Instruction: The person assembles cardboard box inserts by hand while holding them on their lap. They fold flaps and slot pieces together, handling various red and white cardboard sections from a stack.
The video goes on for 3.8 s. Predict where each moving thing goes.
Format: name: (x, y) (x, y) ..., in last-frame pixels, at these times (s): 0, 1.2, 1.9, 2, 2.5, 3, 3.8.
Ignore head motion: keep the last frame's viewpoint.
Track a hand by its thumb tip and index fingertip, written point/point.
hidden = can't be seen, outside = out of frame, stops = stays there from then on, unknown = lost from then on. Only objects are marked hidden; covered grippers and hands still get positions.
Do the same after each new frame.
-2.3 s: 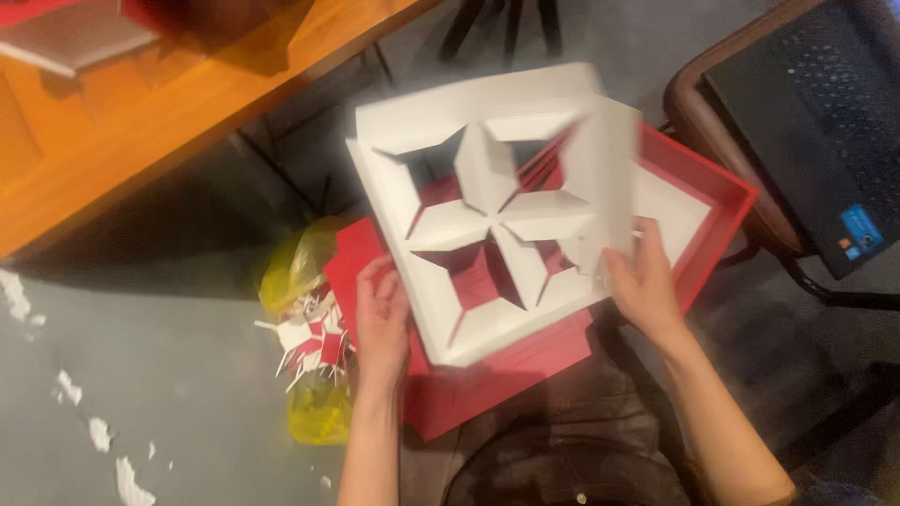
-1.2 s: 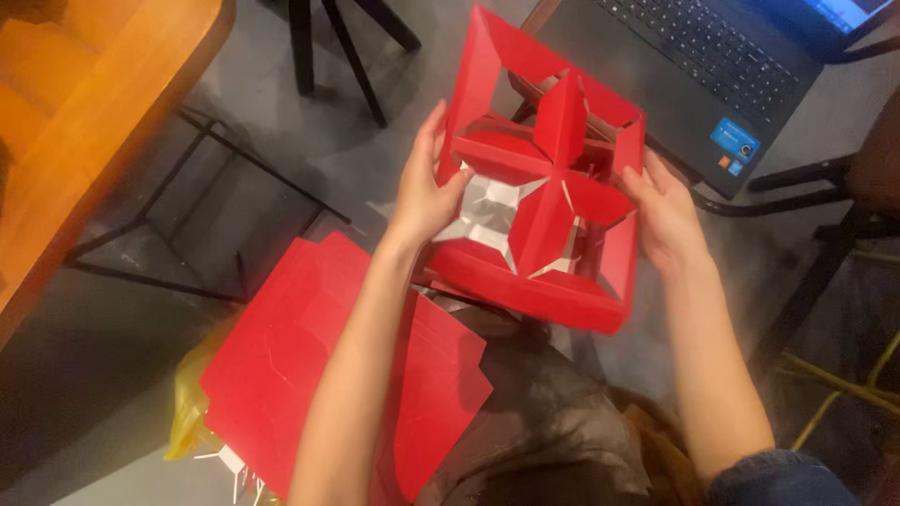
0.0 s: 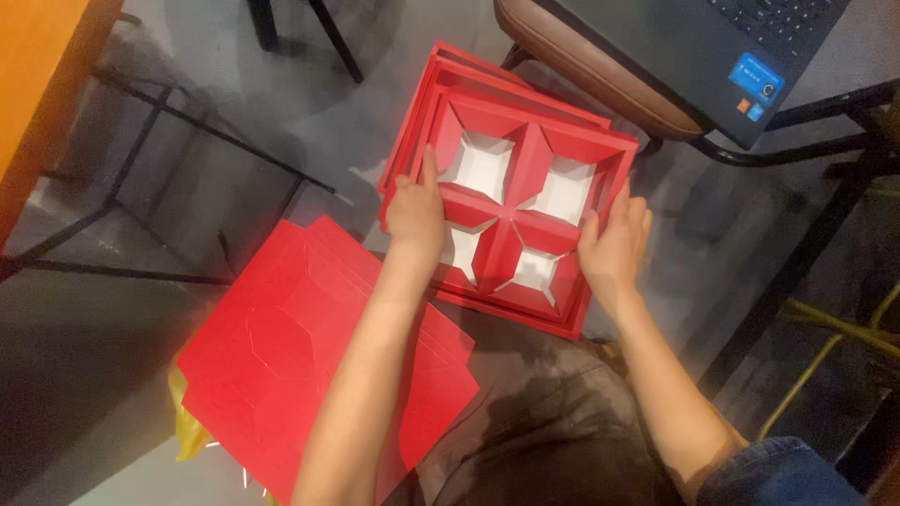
folded red and white four-cell insert: (508, 214) (513, 232) (518, 229) (516, 232) (514, 231) (517, 224) (518, 167)
red box tray with white bottom: (509, 218) (509, 218) (521, 227) (519, 229) (522, 229) (528, 225) (510, 249)
left hand: (422, 210)/(420, 148) (482, 129)/(489, 118) (467, 139)/(444, 108) (462, 135)/(450, 126) (456, 146)/(444, 142) (432, 221)/(434, 158) (343, 329)/(293, 181)
right hand: (591, 217)/(625, 175) (628, 167)/(631, 167) (620, 181)/(624, 172) (621, 182)/(642, 160) (621, 178)/(634, 169) (576, 310)/(598, 249) (655, 231)/(659, 181)

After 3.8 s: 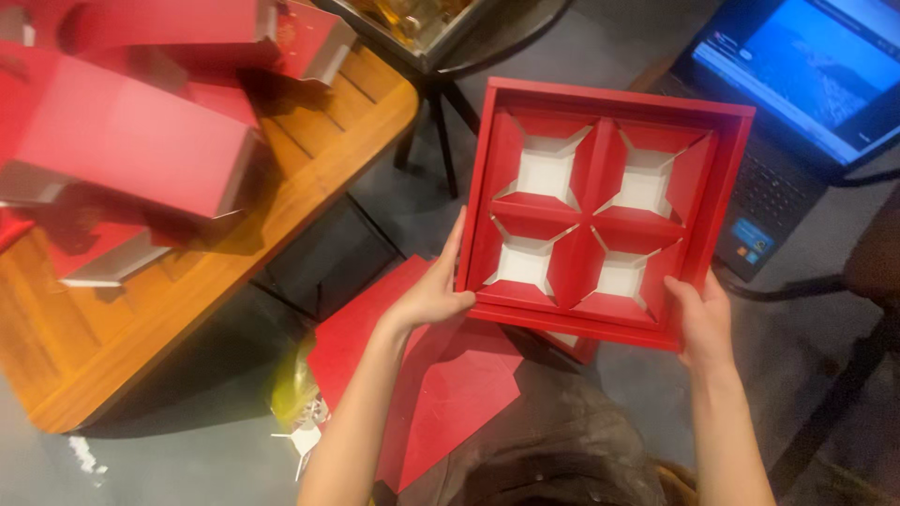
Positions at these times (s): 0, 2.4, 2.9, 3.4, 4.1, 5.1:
red box tray with white bottom: (565, 344) (565, 344) (565, 344) (565, 344) (562, 269) (588, 232)
left hand: (468, 296)/(465, 204) (613, 183)/(592, 97) (662, 224)/(649, 135) (649, 249)/(633, 164) (333, 425)/(301, 400) (319, 479)/(271, 450)

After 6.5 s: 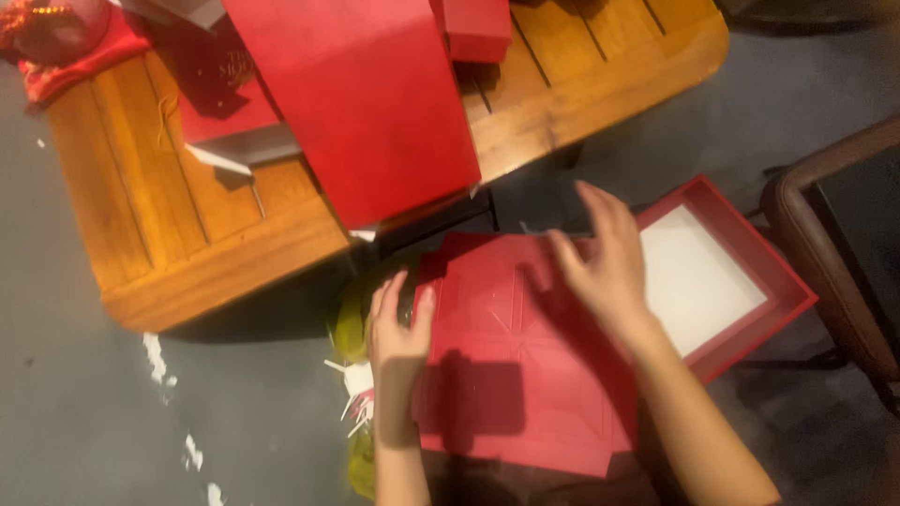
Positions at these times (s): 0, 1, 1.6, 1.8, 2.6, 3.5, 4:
flat red and white die-cut insert sheet: (517, 347) (542, 394) (595, 424) (592, 432) (594, 429) (621, 411) (622, 399)
left hand: (429, 300)/(401, 280) (439, 440)/(418, 407) outside/(603, 434) outside/(671, 493) (557, 414)/(497, 363) (443, 405)/(435, 394) outside/(528, 455)
right hand: (560, 247)/(592, 197) (676, 375)/(664, 339) (741, 426)/(696, 379) (725, 440)/(684, 402) (643, 380)/(596, 393) (620, 360)/(584, 390) (624, 375)/(581, 384)

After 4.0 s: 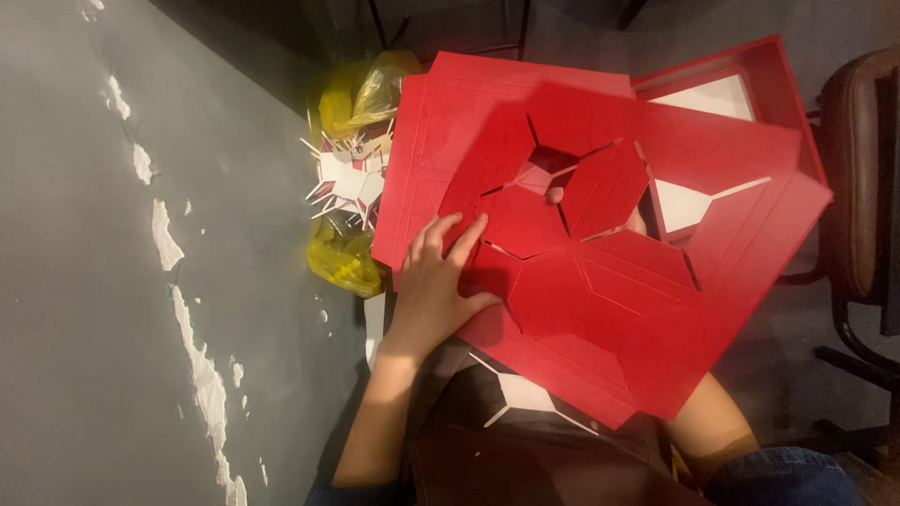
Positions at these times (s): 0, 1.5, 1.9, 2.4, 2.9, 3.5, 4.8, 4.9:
flat red and white die-cut insert sheet: (584, 242) (597, 243) (598, 244) (592, 248) (651, 214) (711, 213) (510, 216) (509, 216)
cardboard cutout scrap with four prongs: hidden hidden hidden (504, 315) (351, 182) stops
left hand: (495, 299)/(487, 224) (577, 309)/(573, 252) (605, 354)/(639, 297) (512, 338)/(488, 275) (471, 395)/(505, 369) (350, 236)/(285, 185) (435, 342)/(459, 308) (460, 343)/(480, 315)
right hand: (615, 172)/(563, 182) (638, 271)/(590, 269) (638, 280)/(592, 276) (641, 279)/(597, 272) (669, 232)/(627, 219) (711, 217)/(666, 198) (593, 347)/(592, 294) (582, 342)/(582, 303)

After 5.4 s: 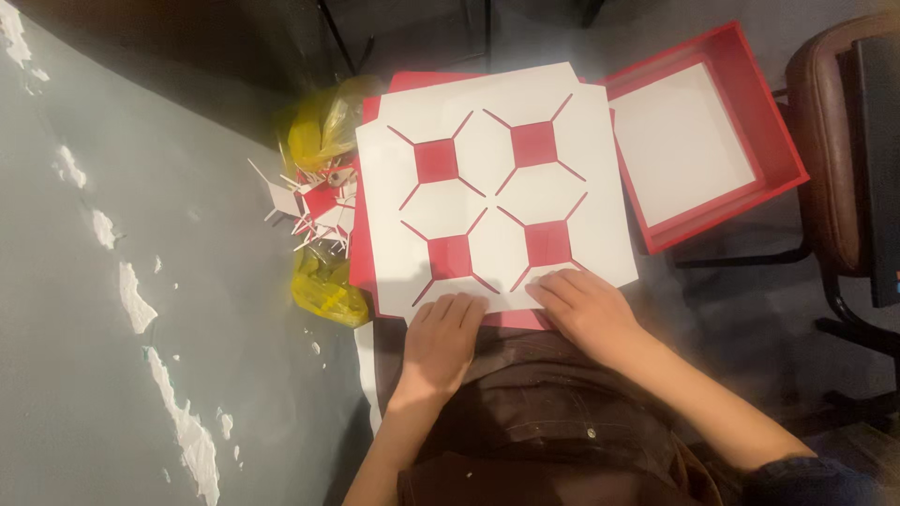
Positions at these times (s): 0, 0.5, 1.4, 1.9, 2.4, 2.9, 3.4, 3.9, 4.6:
flat red and white die-cut insert sheet: (491, 201) (490, 202) (490, 179) (487, 185) (481, 185) (488, 180) (489, 188) (491, 193) (490, 206)
left hand: (473, 325)/(482, 304) (500, 267)/(492, 225) (447, 299)/(465, 279) (476, 323)/(484, 300) (476, 286)/(478, 272) (443, 269)/(427, 223) (479, 315)/(453, 252) (470, 309)/(475, 283) (461, 270)/(446, 265)
right hand: (540, 313)/(533, 288) (499, 278)/(496, 208) (561, 280)/(540, 262) (568, 302)/(548, 278) (541, 271)/(543, 262) (557, 235)/(553, 192) (557, 302)/(554, 230) (557, 287)/(555, 257) (564, 248)/(553, 209)

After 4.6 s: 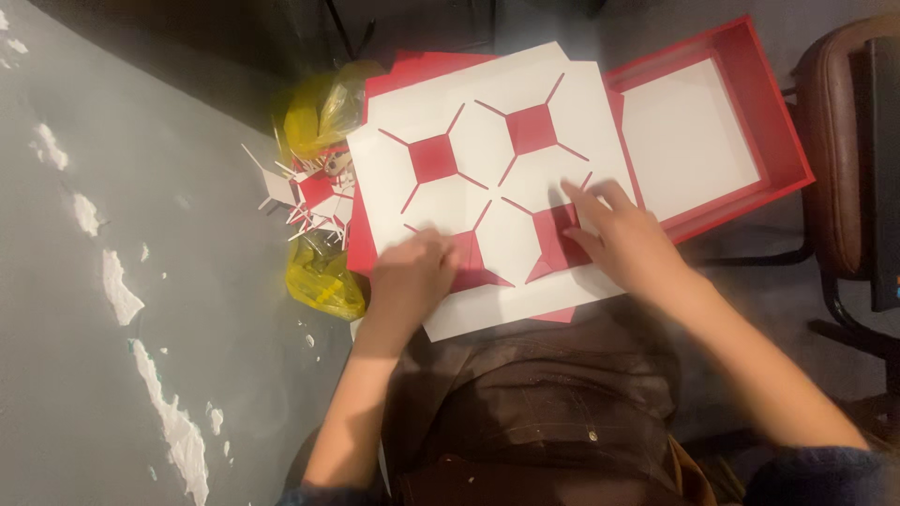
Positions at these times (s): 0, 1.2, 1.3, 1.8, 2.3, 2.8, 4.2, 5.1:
flat red and white die-cut insert sheet: (495, 193) (492, 202) (494, 203) (507, 226) (510, 225) (507, 229) (510, 242) (505, 228)
left hand: (463, 257)/(448, 251) (532, 221)/(520, 171) (526, 213)/(519, 170) (550, 263)/(561, 211) (564, 230)/(573, 200) (552, 259)/(572, 241) (464, 258)/(467, 240) (456, 161)/(455, 140)
right hand: (570, 237)/(560, 197) (553, 211)/(550, 169) (562, 193)/(574, 140) (594, 242)/(601, 211) (602, 247)/(617, 209) (601, 237)/(614, 211) (557, 219)/(552, 196) (549, 147)/(547, 132)

